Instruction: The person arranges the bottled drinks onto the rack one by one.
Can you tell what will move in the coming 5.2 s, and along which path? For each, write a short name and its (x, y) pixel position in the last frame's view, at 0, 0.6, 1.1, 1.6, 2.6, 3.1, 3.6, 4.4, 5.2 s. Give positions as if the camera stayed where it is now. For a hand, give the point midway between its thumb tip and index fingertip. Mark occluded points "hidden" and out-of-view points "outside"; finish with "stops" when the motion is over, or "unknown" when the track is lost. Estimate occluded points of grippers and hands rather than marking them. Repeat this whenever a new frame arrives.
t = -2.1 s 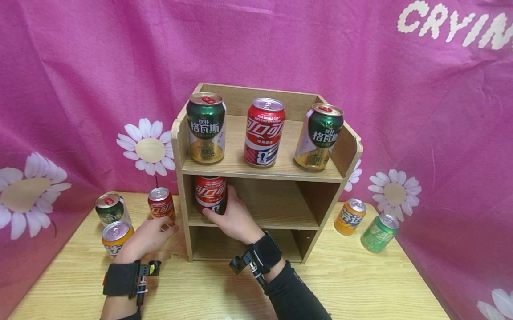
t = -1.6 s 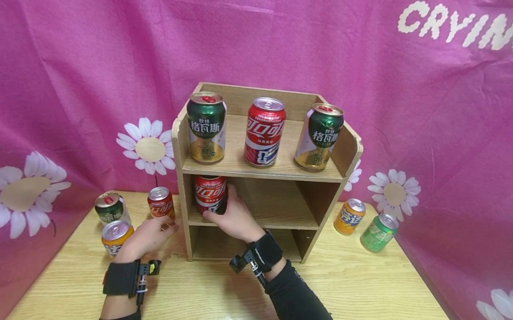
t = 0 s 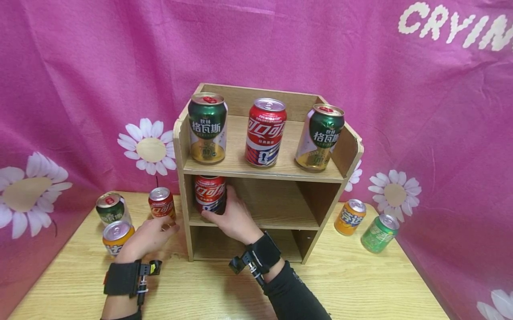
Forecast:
left hand: (185, 223) (185, 224) (185, 225) (179, 219) (170, 195) (171, 194) (171, 197) (169, 206) (164, 195)
right hand: (217, 195) (218, 194) (248, 214) (269, 238) (269, 248) stops

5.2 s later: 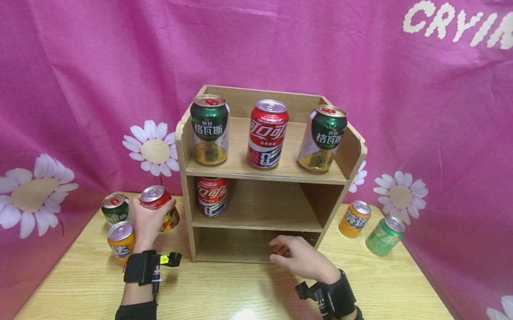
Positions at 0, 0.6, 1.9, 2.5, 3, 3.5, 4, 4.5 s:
red Coca-Cola can with yellow and black graphic: (161, 209) (148, 202) (221, 228) (254, 211) (255, 206) (258, 203) stops
left hand: (167, 196) (156, 186) (233, 211) (265, 199) (265, 188) (267, 183) (266, 187) (263, 194)
right hand: (272, 248) (272, 248) (275, 250) (285, 263) (285, 262) stops

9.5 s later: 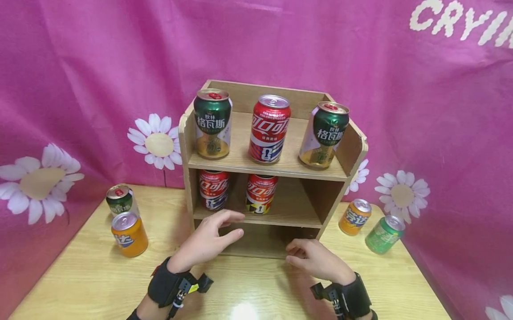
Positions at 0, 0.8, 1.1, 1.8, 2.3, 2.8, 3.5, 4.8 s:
orange Fanta can: (130, 235) (130, 235) (130, 235) (134, 231) (136, 228) (137, 227) (145, 215) (156, 210)
left hand: (248, 220) (164, 206) (151, 212) (150, 216) (148, 214) (152, 214) (155, 201) (169, 197)

